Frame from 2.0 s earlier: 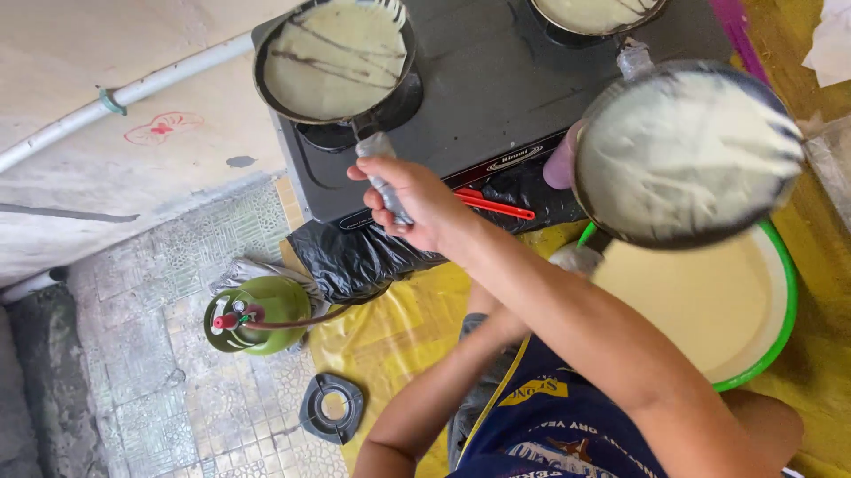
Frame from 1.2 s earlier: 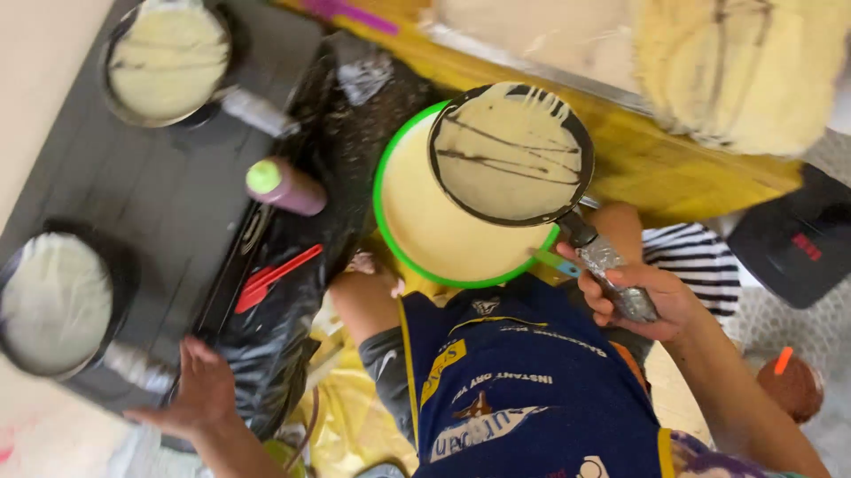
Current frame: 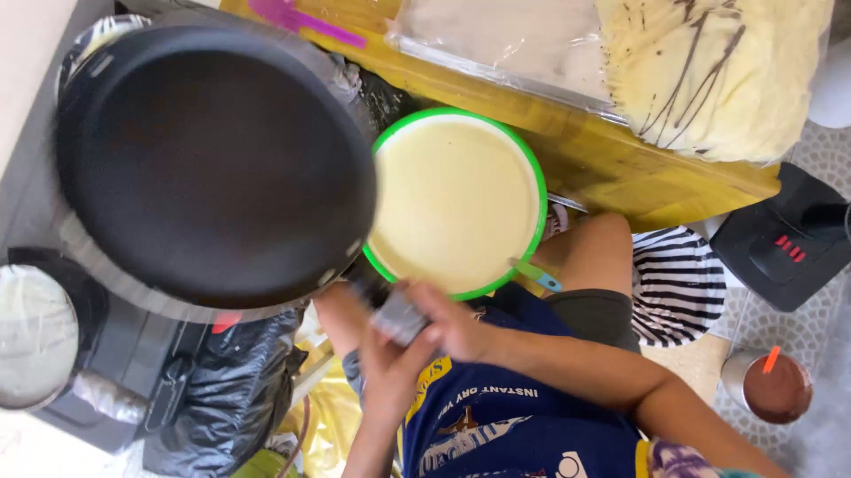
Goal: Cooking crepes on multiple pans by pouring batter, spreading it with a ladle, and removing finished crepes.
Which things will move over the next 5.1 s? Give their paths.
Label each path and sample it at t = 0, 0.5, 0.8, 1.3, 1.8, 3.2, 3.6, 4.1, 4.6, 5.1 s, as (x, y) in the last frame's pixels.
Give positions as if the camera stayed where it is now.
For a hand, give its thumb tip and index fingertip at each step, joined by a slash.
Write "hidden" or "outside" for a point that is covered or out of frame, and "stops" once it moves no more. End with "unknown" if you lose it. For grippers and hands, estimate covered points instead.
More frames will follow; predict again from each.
black frying pan with wrapped handle: (215, 166) (114, 333) (120, 315) (142, 308) (96, 321) (428, 228) (333, 234) (92, 372) (377, 227) (387, 197)
chocolate squeeze bottle with green cap: (252, 209) (252, 209) (252, 209) (252, 209) (252, 209) (514, 203) (420, 164) (251, 219) stops
ladle with green handle: (532, 272) (532, 272) (532, 272) (532, 272) (532, 272) (532, 272) (532, 272) (528, 250) (524, 231) (542, 190)
crepe with chocolate stripes: (698, 73) (685, 81) (687, 87) (687, 83) stops
left hand: (439, 332)/(419, 307) (279, 411)/(289, 397) (271, 410)/(270, 388) (315, 401)/(309, 388) (319, 410)/(309, 397) (432, 327)/(430, 343) (362, 358)/(373, 375) (277, 461)/(295, 442) (394, 330)/(391, 357) (380, 296)/(359, 318)
right hand: (423, 312)/(405, 319) (677, 122)/(674, 117) (726, 92)/(728, 111) (742, 90)/(745, 95) unknown

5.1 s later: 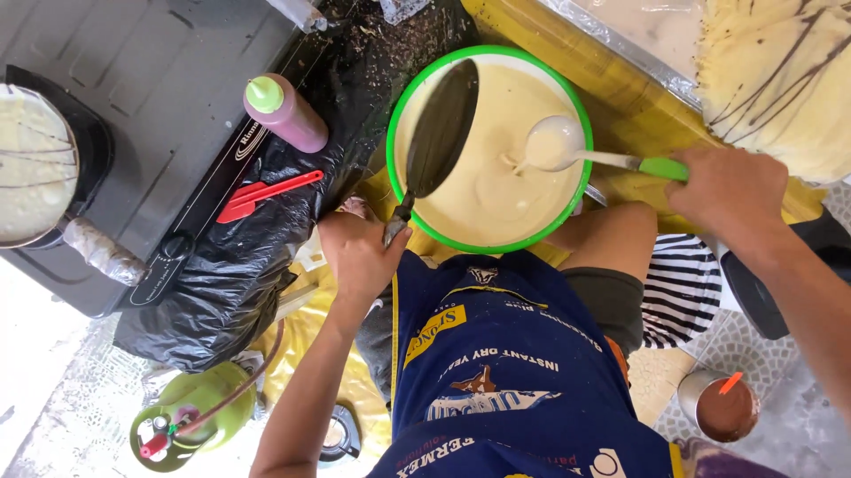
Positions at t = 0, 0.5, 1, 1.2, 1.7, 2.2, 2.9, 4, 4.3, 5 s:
black frying pan with wrapped handle: (443, 129) (463, 121) (448, 122) (437, 81) (527, 152) (560, 140) (587, 116) (514, 120) (507, 116) outside
ladle with green handle: (612, 159) (550, 136) (541, 85) (559, 111) (592, 136) (670, 111) (621, 128) (568, 220) (559, 225) (575, 238)
left hand: (408, 231)/(380, 248) (423, 191)/(423, 222) (427, 228)/(444, 246) (454, 224)/(456, 237) (475, 199)/(469, 233) (497, 256)/(490, 268) (521, 257)/(517, 261) (436, 206)/(410, 192) (439, 204)/(403, 199) (404, 132)/(415, 151)
right hand: (677, 185)/(670, 163) (625, 181)/(616, 151) (634, 144)/(618, 114) (662, 182)/(654, 151) (658, 203)/(665, 159) (731, 207)/(735, 164) (723, 206)/(715, 174) (581, 240)/(585, 239) (570, 244)/(570, 231) outside

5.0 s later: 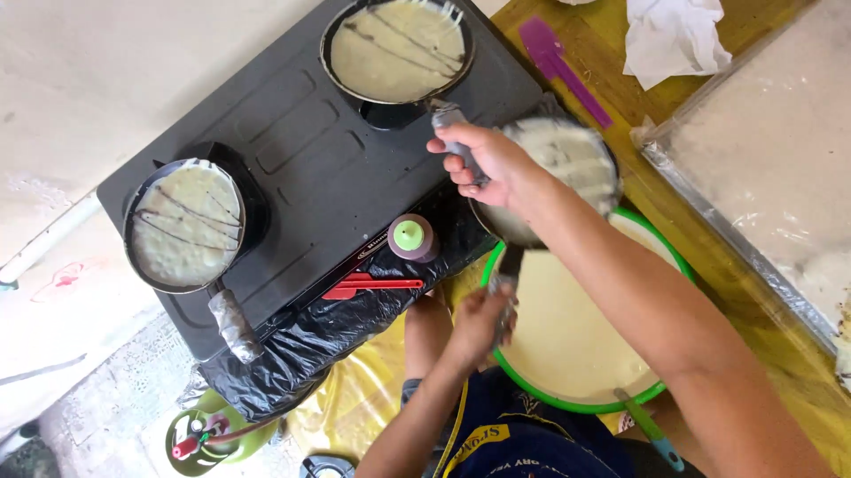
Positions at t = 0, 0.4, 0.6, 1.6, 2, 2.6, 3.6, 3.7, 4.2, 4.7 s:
black frying pan with wrapped handle: (548, 179) (394, 52) (396, 50) (380, 86) stops
black frying pan with wrapped handle: (398, 48) (716, 92) (781, 220) outside (605, 165) (289, 304) (593, 358) (583, 349) (220, 323) (504, 311)
chocolate squeeze bottle with green cap: (412, 238) (412, 238) (412, 238) (412, 238) (412, 238) (410, 233) (727, 466) (722, 438) (421, 241) (416, 230)
left hand: (509, 287)/(512, 302) (438, 134)/(452, 148) (414, 135)/(444, 142) (519, 343)/(538, 360) (646, 382)/(621, 322) (359, 445)/(361, 453) (529, 440)/(514, 456) (522, 438)/(505, 454) (326, 476)/outside (454, 428)/(437, 447)
right hand: (442, 134)/(436, 150) (767, 274)/(709, 246) (832, 380)/(766, 341) outside (659, 363)/(650, 347) (391, 259)/(427, 208) (659, 444)/(701, 409) (655, 433)/(700, 391) (410, 275)/(432, 223) (607, 393)/(627, 379)

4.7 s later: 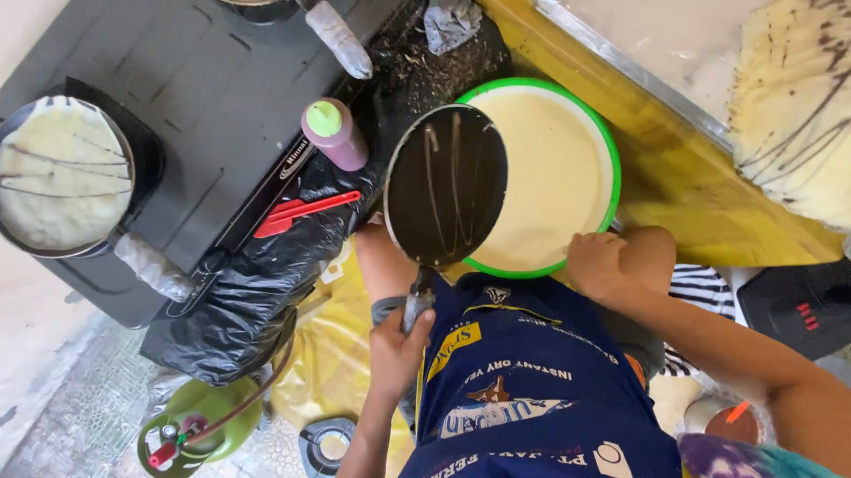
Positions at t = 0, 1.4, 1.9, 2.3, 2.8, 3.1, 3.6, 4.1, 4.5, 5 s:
black frying pan with wrapped handle: (445, 185) (483, 140) (490, 127) (551, 158) (579, 182) (586, 177) (520, 166) (535, 179) (548, 179) (506, 175)
ladle with green handle: hidden (603, 159) (618, 163) (605, 181) (643, 169) (647, 184) (619, 215) (597, 245) (581, 257) (597, 265)
left hand: (426, 313)/(415, 337) (454, 214)/(452, 248) (481, 247)/(488, 264) (499, 222)/(500, 251) (520, 258)/(505, 284) (522, 270)/(511, 291) (466, 247)/(430, 255) (472, 247)/(446, 264) (469, 246)/(446, 260) (400, 289)/(391, 283)
right hand: (561, 261)/(575, 243) (675, 208)/(666, 180) (696, 222)/(687, 191) (662, 241)/(668, 203) (692, 235)/(698, 206) (710, 256)/(719, 220) (667, 265)/(665, 232) (628, 262)/(628, 263) (583, 290)/(594, 266) (357, 274)/(360, 266)

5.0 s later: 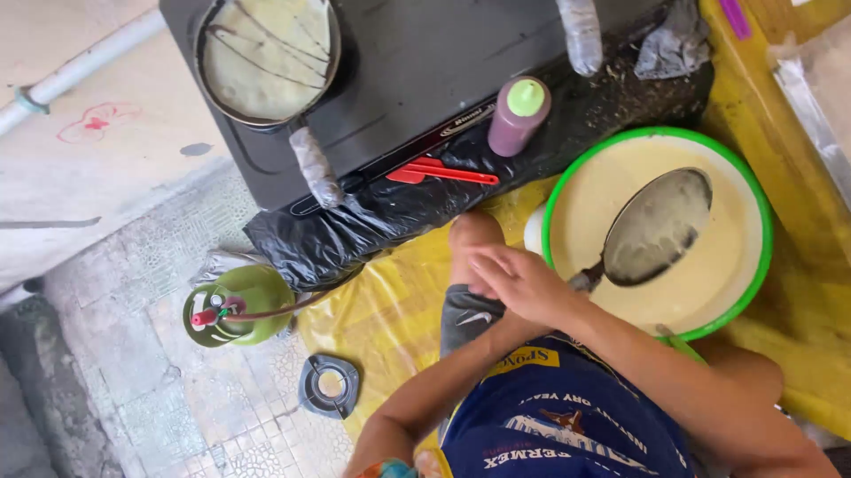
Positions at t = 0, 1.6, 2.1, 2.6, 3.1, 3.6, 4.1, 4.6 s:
black frying pan with wrapped handle: (267, 56) outside outside (673, 46) (393, 200) (569, 236) (663, 266) (482, 165)
black frying pan with wrapped handle: (656, 227) (273, 53) stops
chocolate squeeze bottle with green cap: (519, 117) (519, 117) (519, 117) (519, 117) (520, 120) (663, 307) (787, 313) (659, 164)
left hand: (492, 283)/(484, 273) (414, 249)/(441, 277) (460, 263)/(473, 289) (701, 320)/(678, 259) (434, 346)/(427, 355) (521, 332)/(501, 353) (585, 348)/(558, 356) (471, 327)/(463, 332)
right hand: (480, 254)/(477, 247) outside outside (758, 253)/(690, 262) (486, 154)/(549, 98) (631, 320)/(648, 267) (733, 340)/(763, 289) (623, 195)/(678, 128)

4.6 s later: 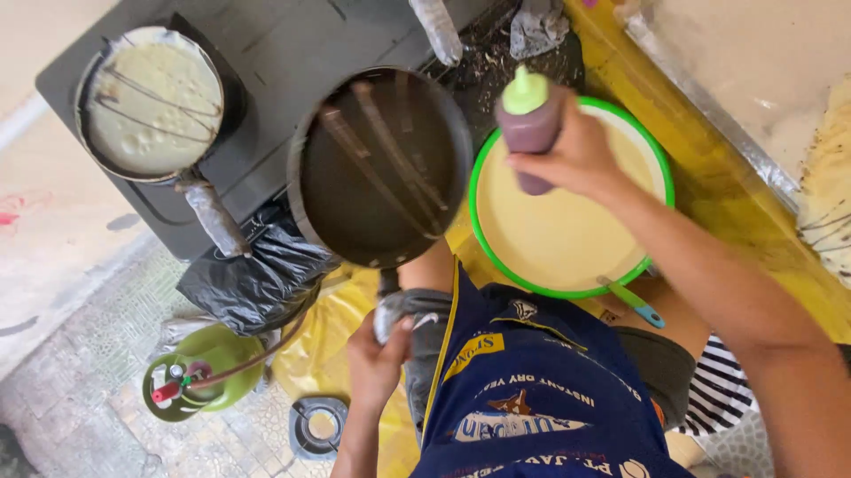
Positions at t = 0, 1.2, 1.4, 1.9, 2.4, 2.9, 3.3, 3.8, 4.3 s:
black frying pan with wrapped handle: (382, 167) (536, 181) (549, 170) (563, 159) (559, 167) (628, 180) (635, 210) (660, 205) (623, 177)
chocolate squeeze bottle with green cap: (531, 129) (403, 116) stops
ladle with green handle: (628, 299) (692, 224) (705, 232) (661, 204) (692, 178) (687, 208) (690, 218) (746, 202) (663, 262)
left hand: (406, 324)/(402, 332) (477, 269)/(447, 286) (488, 250)/(451, 259) (512, 220)/(497, 245) (509, 264)/(514, 282) (555, 239)/(549, 268) (571, 272)/(547, 293) (570, 290)/(549, 304) (517, 250)/(483, 250)
right hand: (507, 165)/(538, 93) (743, 266)/(727, 268) (774, 278)/(761, 270) (707, 262)/(715, 227) (740, 254)/(749, 218) (729, 291)/(745, 249) (722, 286)/(727, 254) (769, 295)/(793, 258) (685, 314)/(683, 286)

